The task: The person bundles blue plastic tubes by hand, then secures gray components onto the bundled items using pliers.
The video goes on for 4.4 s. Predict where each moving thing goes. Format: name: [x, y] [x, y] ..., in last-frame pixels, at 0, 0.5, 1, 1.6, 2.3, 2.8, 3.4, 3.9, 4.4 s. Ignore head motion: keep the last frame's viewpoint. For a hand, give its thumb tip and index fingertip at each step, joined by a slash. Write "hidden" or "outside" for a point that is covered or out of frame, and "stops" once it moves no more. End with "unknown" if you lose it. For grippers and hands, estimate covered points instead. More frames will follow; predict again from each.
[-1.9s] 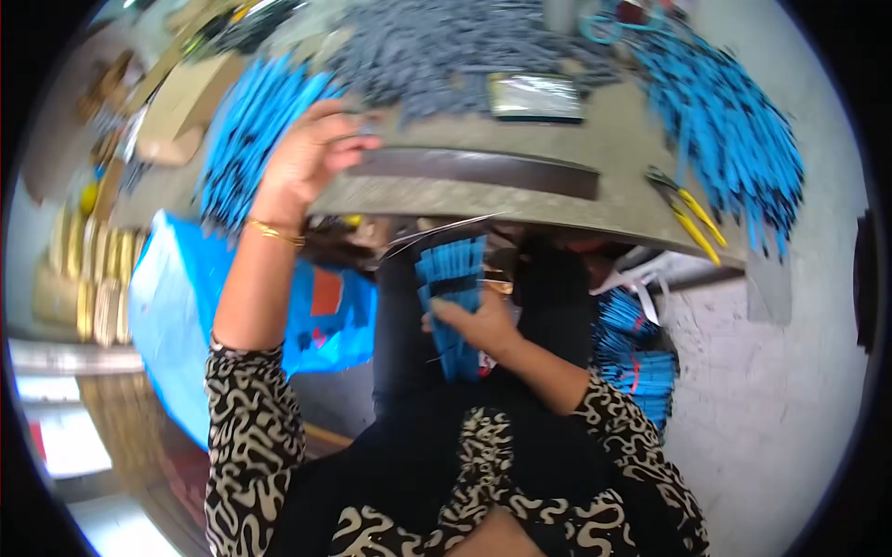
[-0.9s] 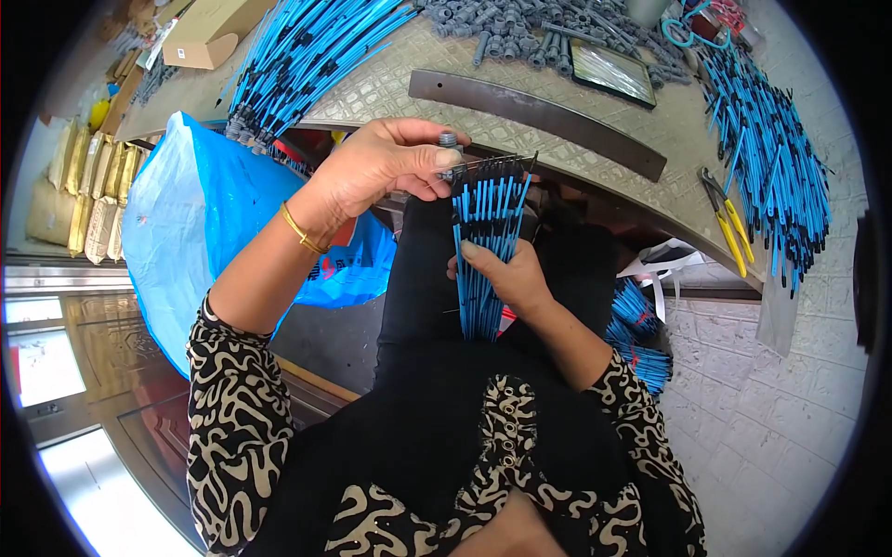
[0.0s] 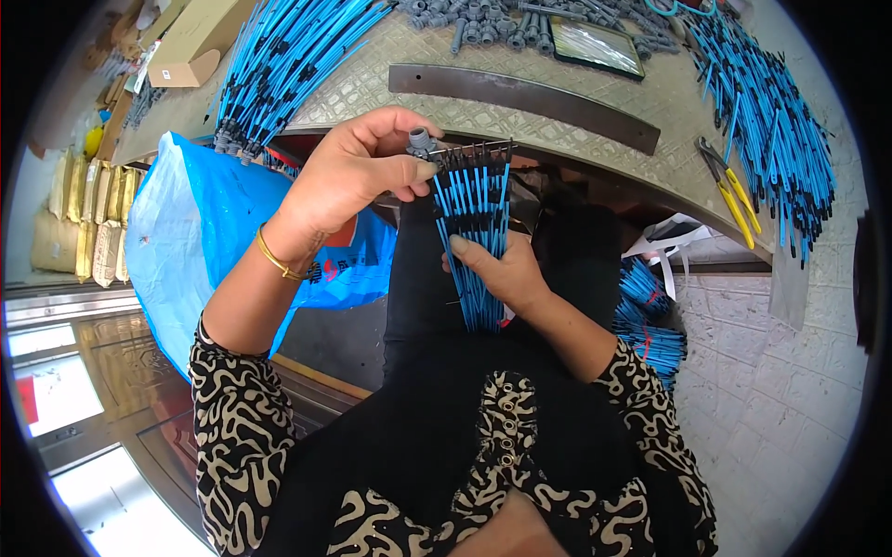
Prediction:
bundle of blue plastic ribs with black tips: [474, 230] [477, 237] [474, 235] [473, 241] [463, 254] [471, 255] [470, 251] [475, 254] [471, 263]
gray slotted plastic runner: [420, 143] [431, 149] [432, 150] [437, 156] [428, 181] [440, 177] [441, 164] [448, 162] [448, 179]
left hand: [427, 171]/[437, 138] [434, 180]/[446, 148] [442, 180]/[445, 143] [447, 189]/[455, 149] [433, 211]/[451, 170] [439, 204]/[453, 160] [461, 197]/[451, 170] [457, 193]/[461, 162] [452, 214]/[469, 184]
right hand: [456, 245]/[454, 248] [464, 235]/[454, 256] [457, 233]/[451, 251] [457, 239]/[452, 247] [464, 253]/[438, 249] [469, 251]/[445, 254] [471, 248]/[469, 234] [474, 250]/[469, 217] [474, 248]/[448, 216]

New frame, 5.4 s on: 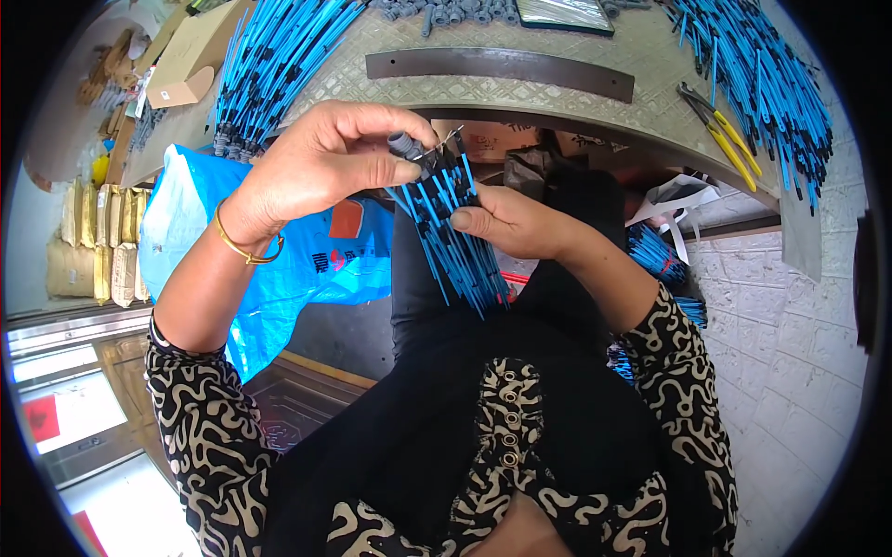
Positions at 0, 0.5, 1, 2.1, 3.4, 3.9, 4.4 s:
bundle of blue plastic ribs with black tips: [446, 226] [441, 227] [437, 218] [442, 215] [463, 233] [418, 254] [513, 238]
gray slotted plastic runner: [404, 145] [403, 143] [401, 130] [396, 132] [432, 149] [309, 220] [505, 211]
left hand: [408, 174]/[430, 148] [416, 173]/[435, 145] [409, 155]/[428, 128] [418, 139]/[430, 136] [480, 156]/[466, 153] [361, 202]/[343, 208] [536, 215]/[519, 205]
right hand: [449, 219]/[433, 215] [440, 215]/[431, 207] [448, 204]/[455, 194] [457, 191]/[459, 188] [474, 222]/[484, 200] [458, 251]/[444, 227] [541, 226]/[531, 188]

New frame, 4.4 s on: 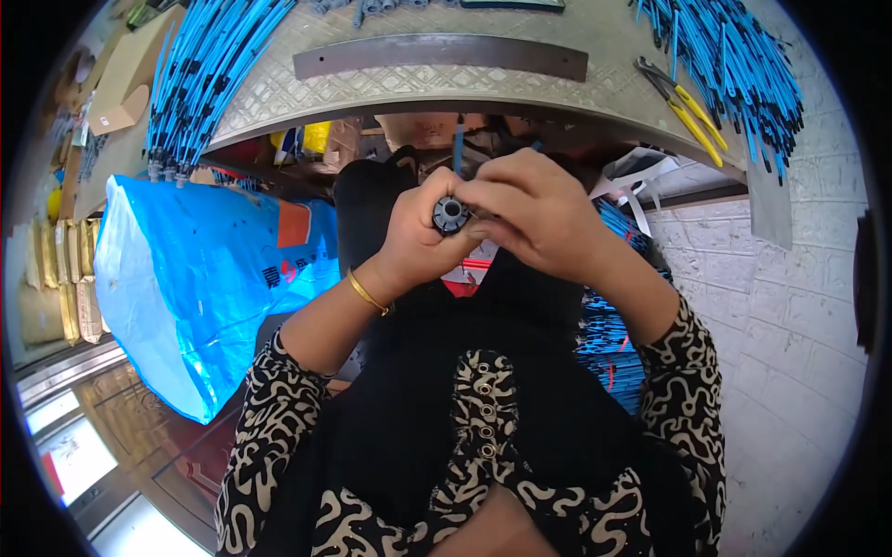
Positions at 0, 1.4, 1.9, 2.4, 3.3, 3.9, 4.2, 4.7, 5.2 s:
bundle of blue plastic ribs with black tips: [460, 244] [454, 253] [450, 255] [465, 244] [453, 272] [438, 279] [442, 285] stops
gray slotted plastic runner: [449, 214] [435, 209] [431, 212] [442, 251] [472, 227] [456, 216] [458, 231] [442, 248] [441, 239]
yellow-handled pliers: [679, 104] [537, 176] [519, 174] [541, 259] [541, 281] [541, 243] [533, 288] [508, 305] [522, 271]
left hand: [482, 215]/[464, 206] [472, 213]/[456, 207] [465, 219]/[450, 208] [473, 286]/[463, 245] [493, 258]/[496, 223] [488, 258]/[492, 220] [479, 272]/[487, 236] [470, 303]/[486, 239] [478, 286]/[481, 246]
right hand: [488, 229]/[474, 190] [569, 188]/[554, 166] [551, 185]/[532, 165] [566, 268]/[561, 285] [576, 291]/[530, 283] [562, 298]/[542, 233] [546, 324]/[515, 267] [535, 314]/[519, 329] [548, 282]/[555, 299]

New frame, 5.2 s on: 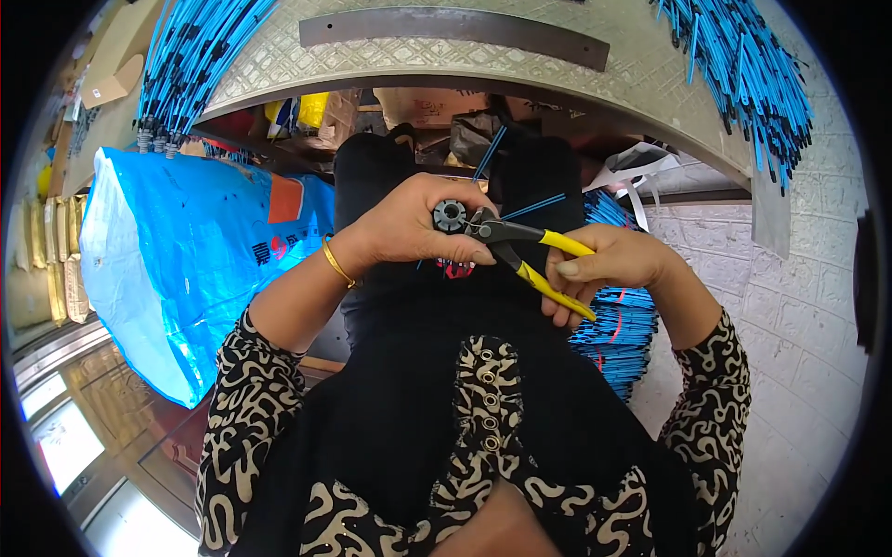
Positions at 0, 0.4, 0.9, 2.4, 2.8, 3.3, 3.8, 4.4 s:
bundle of blue plastic ribs with black tips: [453, 262] [449, 263] [456, 239] [430, 233] [434, 239] [429, 243] [463, 229] [453, 227]
gray slotted plastic runner: [449, 216] [442, 215] [442, 180] [390, 180] [397, 187] [393, 184] [425, 213] [427, 163]
yellow-handled pliers: [534, 255] [528, 253] [530, 209] [498, 226] [498, 222] [479, 239] [503, 271] [521, 218]
left hand: [485, 267]/[488, 226] [483, 261]/[483, 230] [486, 212]/[490, 178] [434, 210]/[424, 189] [438, 221]/[431, 200] [440, 227]/[429, 203] [453, 267]/[456, 216] [465, 213]/[463, 175]
right hand: [556, 268]/[560, 286] [538, 271]/[543, 280] [547, 244]/[561, 228] [510, 262]/[492, 235] [516, 261]/[498, 233] [478, 273]/[480, 261] [538, 288]/[507, 261] [551, 263]/[514, 227]

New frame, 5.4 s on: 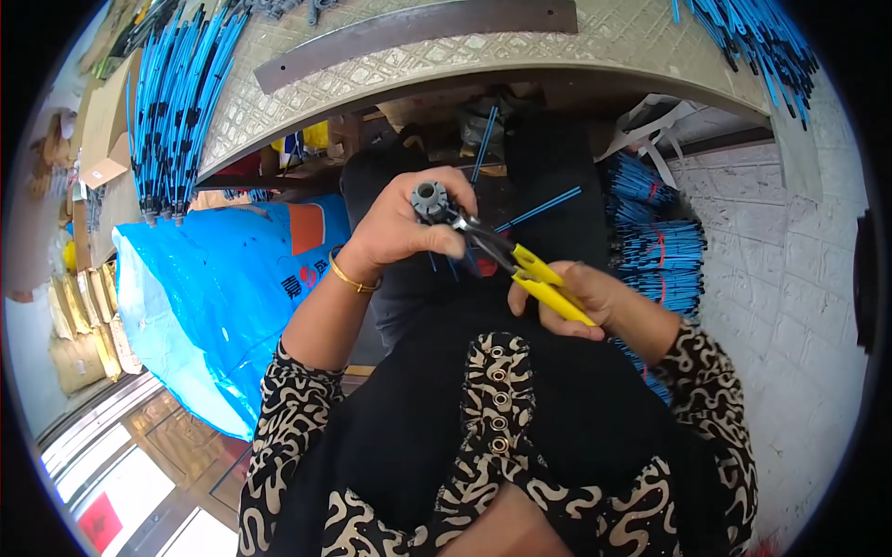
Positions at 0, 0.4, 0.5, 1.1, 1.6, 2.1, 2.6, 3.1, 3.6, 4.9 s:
bundle of blue plastic ribs with black tips: [460, 256] [456, 249] [464, 253] [469, 258] [466, 258] [463, 248] [463, 241] [478, 236] [475, 244] [437, 314]
gray slotted plastic runner: [429, 199] [427, 186] [441, 191] [433, 204] [429, 211] [413, 197] [402, 186] [440, 172] [516, 152] hidden
yellow-handled pliers: [517, 263] [531, 229] [536, 247] [536, 229] [535, 231] [524, 220] [511, 198] [566, 166] [668, 18] [656, 15]
left hand: [462, 258]/[471, 210] [465, 241]/[473, 177] [469, 253]/[483, 184] [476, 257]/[477, 213] [475, 255]/[471, 219] [470, 228]/[454, 209] [467, 216]/[461, 160] [493, 213]/[495, 138] [530, 193]/[533, 159] [376, 299]/[400, 298]
right hand: [566, 292]/[512, 290] [568, 269]/[548, 253] [563, 276]/[549, 286] [571, 238]/[572, 259] [564, 251]/[567, 261] [544, 254]/[552, 247] [543, 232]/[558, 208] [596, 205]/[593, 192] [690, 43]/[693, 20] [473, 325]/[443, 278]

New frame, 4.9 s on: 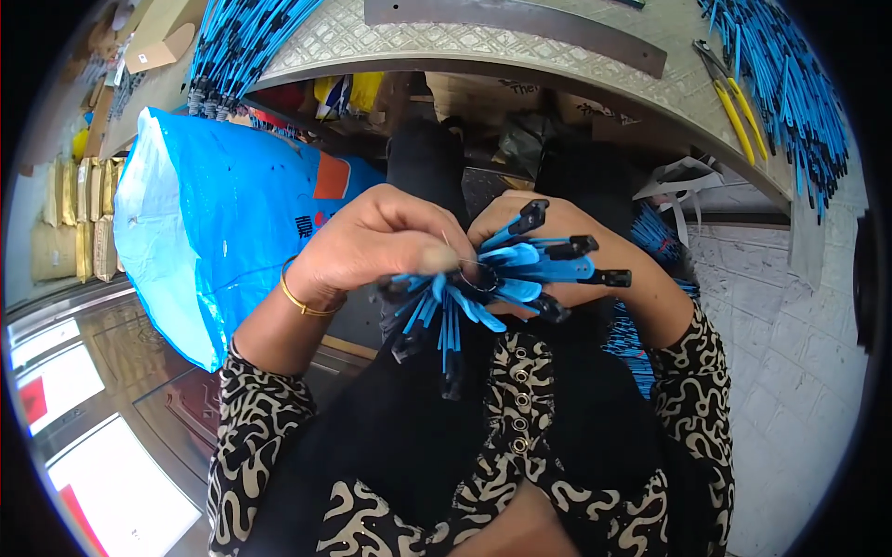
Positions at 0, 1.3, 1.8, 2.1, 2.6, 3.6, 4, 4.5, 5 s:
bundle of blue plastic ribs with black tips: [481, 283] [474, 257] [494, 249] [481, 261] [479, 261] [486, 266] [484, 268] [482, 284] [481, 284]
gray notched plastic hub: hidden hidden hidden hidden hidden [491, 228] [494, 243] [486, 269] [482, 259]
left hand: [438, 245]/[457, 254] [461, 218]/[483, 241] [488, 188]/[489, 201] outside outside [482, 238]/[496, 223] [483, 253]/[492, 236] [468, 273]/[483, 255] [469, 289]/[491, 237]
right hand: [504, 307]/[488, 254] [486, 284]/[467, 264] [497, 270]/[473, 249] [490, 276]/[460, 244] [486, 280]/[459, 246] [490, 284]/[475, 262] [484, 283]/[474, 259] [487, 290]/[482, 270] [493, 282]/[484, 263]

